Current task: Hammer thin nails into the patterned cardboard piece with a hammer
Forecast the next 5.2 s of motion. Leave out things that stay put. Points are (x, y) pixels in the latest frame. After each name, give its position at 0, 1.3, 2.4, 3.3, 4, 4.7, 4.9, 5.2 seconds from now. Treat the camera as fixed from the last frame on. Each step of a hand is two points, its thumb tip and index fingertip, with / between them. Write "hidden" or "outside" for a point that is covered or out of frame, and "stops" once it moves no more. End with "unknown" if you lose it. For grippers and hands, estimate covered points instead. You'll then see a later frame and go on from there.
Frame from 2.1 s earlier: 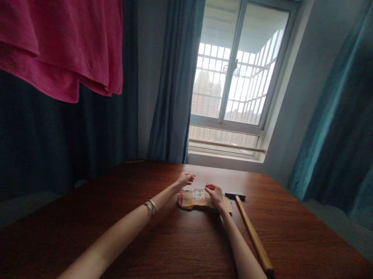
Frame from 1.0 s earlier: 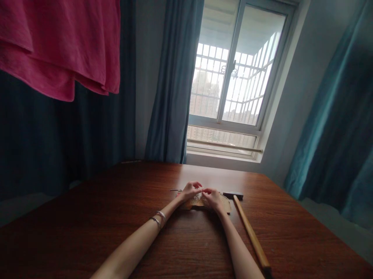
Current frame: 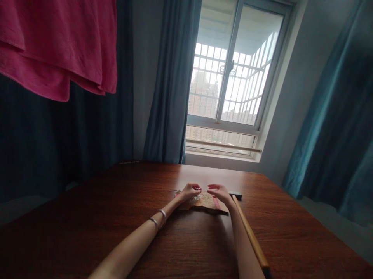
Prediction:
wooden-handled hammer: (247, 226) (239, 204) (214, 201) (213, 200) (242, 214) stops
left hand: (201, 191)/(202, 191) (200, 191)/(201, 191) (201, 192)/(200, 193) (200, 192)/(200, 193) (200, 192)/(201, 193) (201, 192)/(201, 192) (202, 189)/(201, 189) (194, 179)/(199, 183)
right hand: (208, 190)/(209, 187) (244, 221)/(243, 228) (224, 222)/(220, 221) (223, 220)/(219, 219) (249, 232)/(249, 230) (249, 234)/(249, 228) (251, 238)/(251, 229) (251, 241)/(251, 231)

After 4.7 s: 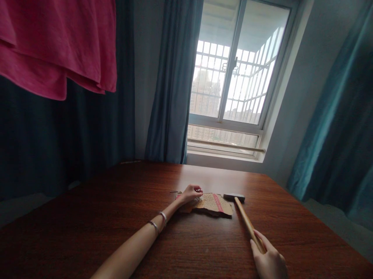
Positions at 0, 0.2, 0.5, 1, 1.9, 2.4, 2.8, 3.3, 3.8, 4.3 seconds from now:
thin nail: (174, 191) (174, 191) (174, 191) (174, 191) (175, 192) (181, 188) (190, 187) (197, 188) (206, 189) (204, 195)
left hand: (203, 194)/(203, 194) (204, 191)/(203, 190) (195, 180)/(201, 184) (180, 181)/(180, 182) (174, 192)/(176, 192) (182, 184)/(182, 186) (189, 188)/(187, 190) (193, 185)/(191, 188) (198, 177)/(199, 179) (200, 183)/(201, 185)
right hand: (254, 240)/(254, 233) (256, 244)/(256, 234) (256, 247)/(256, 237) (257, 249)/(257, 238) (257, 249)/(257, 238) (227, 204)/(223, 198) (198, 188)/(194, 186) (201, 189)/(199, 191) (206, 190)/(205, 190) (205, 193)/(203, 195)

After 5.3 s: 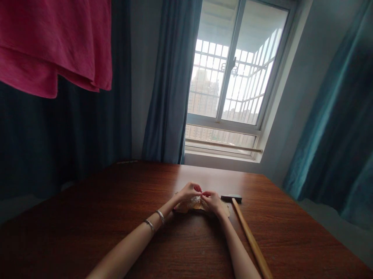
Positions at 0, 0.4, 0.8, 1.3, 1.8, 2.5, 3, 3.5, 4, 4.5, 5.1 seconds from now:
wooden-handled hammer: (246, 229) (246, 229) (246, 229) (246, 224) (236, 209) (216, 209) (215, 208) (214, 208) (215, 207) (216, 207) (224, 204)
right hand: (201, 195)/(200, 196) (204, 194)/(203, 194) (253, 238)/(255, 232) (254, 243)/(255, 245) (247, 234)/(245, 224) (231, 230)/(227, 222) (229, 229)/(226, 221) (228, 229)/(225, 221) (229, 228)/(225, 221) (228, 229)/(225, 220) (235, 222)/(234, 215)

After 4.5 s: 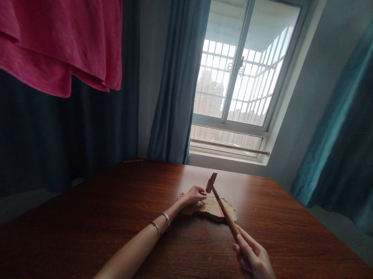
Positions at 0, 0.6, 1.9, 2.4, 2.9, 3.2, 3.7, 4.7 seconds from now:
wooden-handled hammer: (225, 212) (233, 209) (243, 210) (240, 211) (243, 212) stops
left hand: (206, 198)/(206, 198) (206, 198)/(206, 198) (190, 188)/(191, 189) (189, 197)/(192, 194) (191, 206)/(195, 196) (192, 208)/(197, 196) (192, 209)/(198, 197) (191, 196)/(195, 196)
right hand: (238, 236)/(233, 226) (244, 229)/(243, 220) (250, 223)/(250, 215) (243, 223)/(244, 214) (214, 196)/(212, 191) (211, 203)/(210, 198) (210, 205)/(209, 199) (212, 201)/(208, 201)

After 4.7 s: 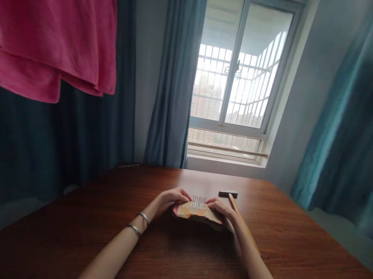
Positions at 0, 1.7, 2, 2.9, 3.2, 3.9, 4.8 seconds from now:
wooden-handled hammer: (241, 218) (241, 218) (241, 218) (204, 191) (193, 183) (158, 179) (159, 181)
patterned cardboard piece: (199, 212) (262, 214) (265, 214) (263, 214) (263, 215) (262, 214) (217, 208)
left hand: (187, 203)/(191, 202) (188, 191)/(187, 193) (212, 202)/(213, 202) unknown
right hand: (209, 208)/(205, 207) (273, 213)/(272, 214) (283, 210)/(282, 208) (276, 214)/(276, 217) (276, 213)/(275, 216) (273, 213)/(274, 215) (224, 200)/(224, 204)

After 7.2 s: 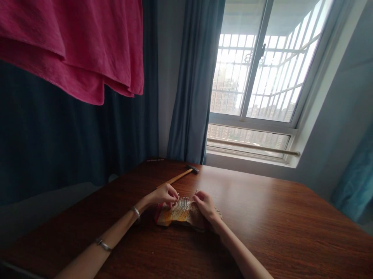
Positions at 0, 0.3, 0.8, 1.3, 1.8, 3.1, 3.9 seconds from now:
left hand: (178, 201)/(177, 203) (175, 191)/(174, 192) (175, 192)/(174, 194) (178, 202)/(179, 202) (181, 198)/(179, 203) (179, 200)/(180, 200) (179, 192)/(178, 193)
right hand: (195, 196)/(193, 199) (196, 192)/(194, 193) (195, 193)/(193, 198) (190, 203)/(188, 202) (188, 203)/(189, 203) (188, 204)/(187, 203) (194, 193)/(192, 193)

